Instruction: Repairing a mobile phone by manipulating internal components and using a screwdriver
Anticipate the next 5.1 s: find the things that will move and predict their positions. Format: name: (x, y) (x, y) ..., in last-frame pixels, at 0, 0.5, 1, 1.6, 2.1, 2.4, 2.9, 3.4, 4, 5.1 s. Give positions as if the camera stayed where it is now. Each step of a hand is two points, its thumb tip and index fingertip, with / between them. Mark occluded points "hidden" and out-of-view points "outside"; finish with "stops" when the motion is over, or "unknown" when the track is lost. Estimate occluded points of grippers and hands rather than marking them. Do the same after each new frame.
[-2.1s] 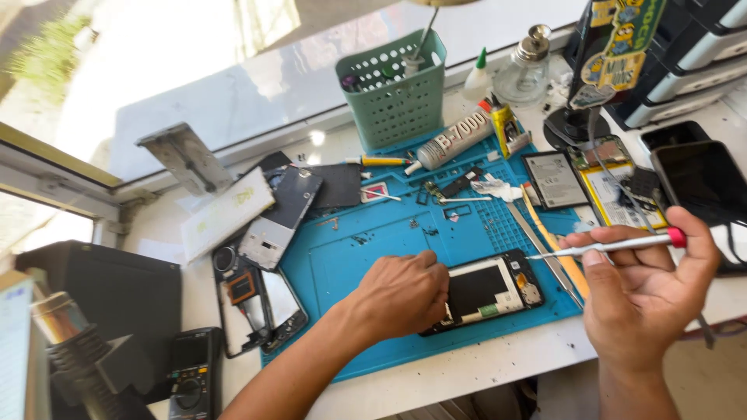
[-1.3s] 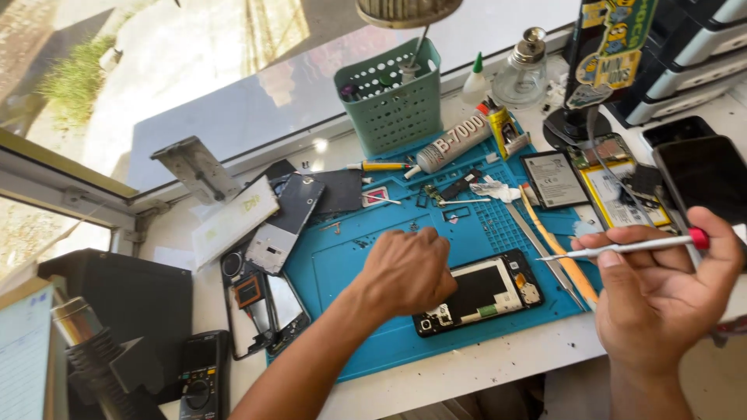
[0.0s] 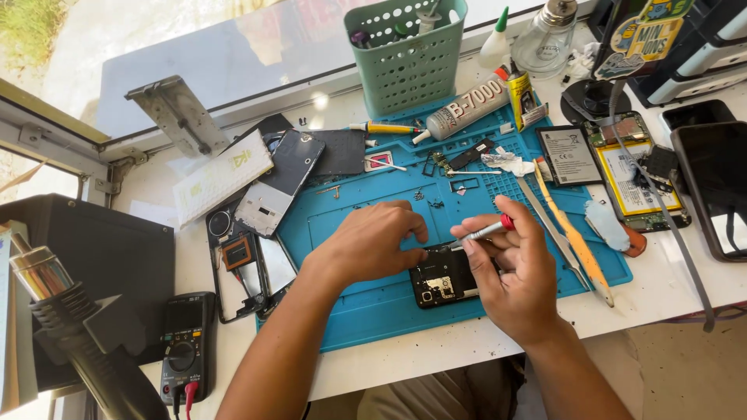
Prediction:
silver precision screwdriver with red cap: (477, 234) (471, 234) (466, 236) (433, 224) (445, 228) (452, 230) (465, 234) (467, 232) (481, 232) (510, 222)
left hand: (417, 252)/(416, 244) (420, 261)/(421, 250) (417, 262)/(418, 250) (424, 261)/(414, 250) (424, 258)/(426, 258) (421, 255)/(420, 254) (431, 255)/(427, 251) (432, 255)/(437, 252) (435, 253)/(431, 254) (440, 249)/(432, 252)
right hand: (469, 247)/(498, 202) (466, 244)/(488, 203) (462, 245)/(482, 203) (433, 235)/(409, 198) (442, 241)/(437, 209) (451, 246)/(442, 212) (458, 243)/(456, 210) (461, 240)/(460, 206) (471, 242)/(473, 203) (501, 228)/(534, 182)

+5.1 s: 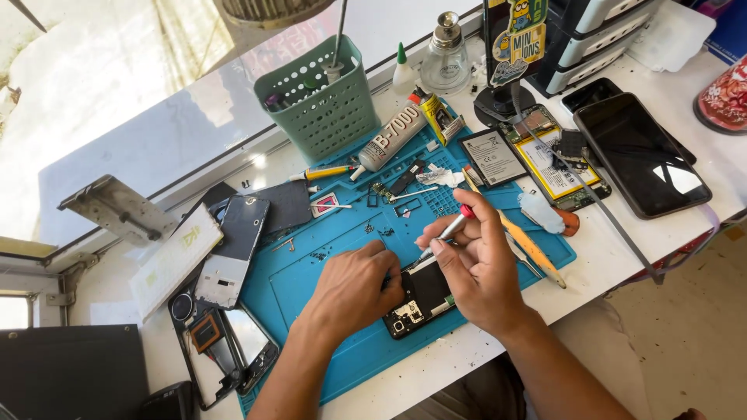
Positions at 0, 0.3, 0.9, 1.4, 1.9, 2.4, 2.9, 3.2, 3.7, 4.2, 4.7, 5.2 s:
silver precision screwdriver with red cap: (442, 237) (445, 237) (440, 242) (443, 284) (449, 284) (463, 279) (516, 240) (497, 256) (414, 283) (396, 280) (398, 281) hidden
left hand: (397, 274)/(392, 279) (397, 268)/(386, 277) (394, 266)/(383, 280) (380, 285)/(384, 277) (391, 284)/(394, 281) (404, 283)/(406, 283) (443, 218)/(438, 216) (427, 214)/(423, 204) (359, 296)/(358, 286) (362, 299)/(362, 289) (364, 300)/(364, 290) (360, 301)/(356, 301)
right hand: (436, 245)/(453, 196) (438, 244)/(455, 195) (429, 246)/(450, 214) (437, 291)/(446, 284) (441, 295)/(442, 283) (454, 293)/(454, 281) (513, 240)/(518, 234) (494, 268)/(487, 256) (412, 287)/(403, 285) (405, 284)/(397, 286) (401, 283)/(394, 286) (363, 279)/(368, 290)

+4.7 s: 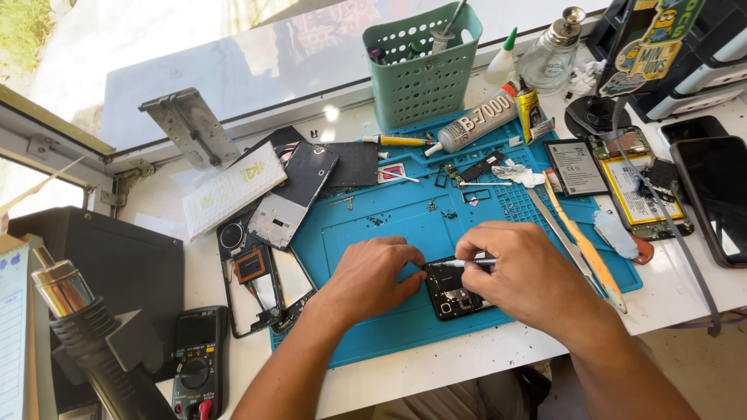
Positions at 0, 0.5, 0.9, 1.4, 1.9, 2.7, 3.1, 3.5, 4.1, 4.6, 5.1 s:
silver precision screwdriver with red cap: (473, 264) hidden hidden hidden hidden hidden hidden (515, 253) (621, 407) outside outside
left hand: (422, 275)/(420, 265) (416, 275)/(410, 275) (418, 271)/(400, 281) (425, 270)/(403, 283) (421, 272)/(399, 283) (428, 272)/(401, 282) (428, 270)/(404, 282) (437, 260)/(427, 271) (423, 264)/(417, 273) (429, 268)/(410, 268) (483, 241)/(457, 255)
right hand: (475, 266)/(467, 267) (434, 253)/(439, 265) (424, 249)/(427, 258) (432, 252)/(432, 254) (422, 268)/(416, 252) (442, 257)/(424, 252) (439, 255)/(429, 243) (507, 252)/(493, 245) (622, 418)/(624, 398) outside/(635, 411) outside/(631, 408)

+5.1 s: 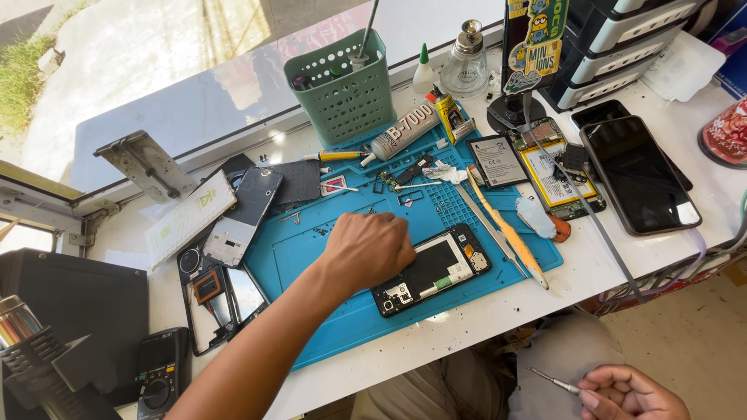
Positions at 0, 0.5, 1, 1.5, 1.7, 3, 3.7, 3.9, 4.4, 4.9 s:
silver precision screwdriver with red cap: (587, 396) (581, 390) (581, 393) (414, 284) (402, 277) hidden hidden hidden hidden hidden
left hand: (412, 235)/(389, 252) (449, 201)/(441, 203) (389, 223)/(393, 217) (358, 266)/(362, 266) (357, 268)/(359, 266) (345, 281)/(341, 284) (385, 314)/(362, 284) (382, 318)/(370, 286) (354, 287)/(339, 291) (360, 286)/(340, 293)
right hand: (588, 401)/(587, 381) (583, 394)/(583, 377) (583, 400)/(584, 380) (403, 287)/(402, 285) (393, 281)/(393, 280) (359, 267)/(361, 274) (369, 276)/(362, 275) (359, 293)/(352, 280) (352, 270)/(349, 278) (360, 269)/(362, 286)

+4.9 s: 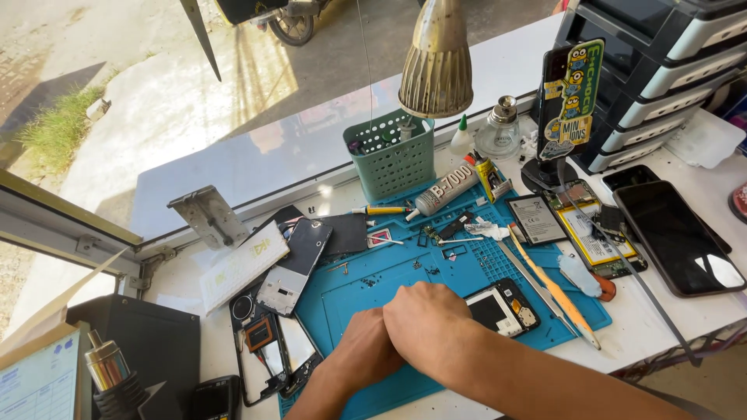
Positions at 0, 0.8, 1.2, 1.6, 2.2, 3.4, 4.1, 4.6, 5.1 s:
left hand: (403, 338)/(387, 345) (412, 339)/(397, 346) (411, 341)/(396, 340) (415, 337)/(407, 337) (414, 332)/(415, 330) (411, 311)/(404, 317) (489, 258)/(488, 258) (461, 255)/(463, 245) (412, 345)/(400, 345)
right hand: (411, 323)/(411, 339) (409, 338)/(399, 330) (419, 332)/(404, 324) (421, 326)/(416, 310) (441, 326)/(433, 325) (438, 351)/(439, 361) (418, 392)/(401, 378) (416, 340)/(412, 354) (437, 330)/(430, 333)

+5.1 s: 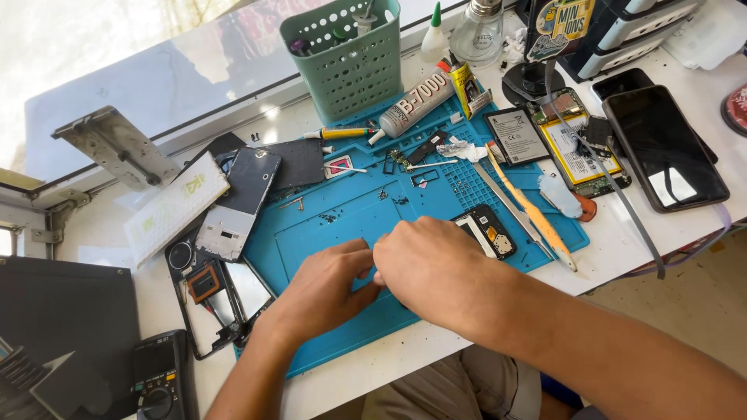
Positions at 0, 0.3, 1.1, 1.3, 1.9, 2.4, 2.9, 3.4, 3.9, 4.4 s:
silver precision screwdriver with red cap: hidden hidden hidden hidden hidden hidden (420, 279) (481, 302) (551, 369) (522, 397)
left hand: (380, 283)/(367, 283) (389, 292)/(376, 294) (386, 293)/(393, 287) (388, 291)/(394, 288) (387, 287)/(397, 280) (390, 289)/(399, 277) (394, 282)/(398, 288) (399, 279)/(386, 286) (385, 280)/(383, 286) (386, 277)/(378, 291)
right hand: (408, 265)/(400, 268) (394, 279)/(391, 262) (407, 279)/(396, 270) (413, 276)/(402, 272) (408, 274)/(403, 275) (412, 275)/(406, 276) (432, 279)/(439, 284) (460, 307)/(466, 303) (553, 366)/(545, 361) (526, 395)/(514, 390)

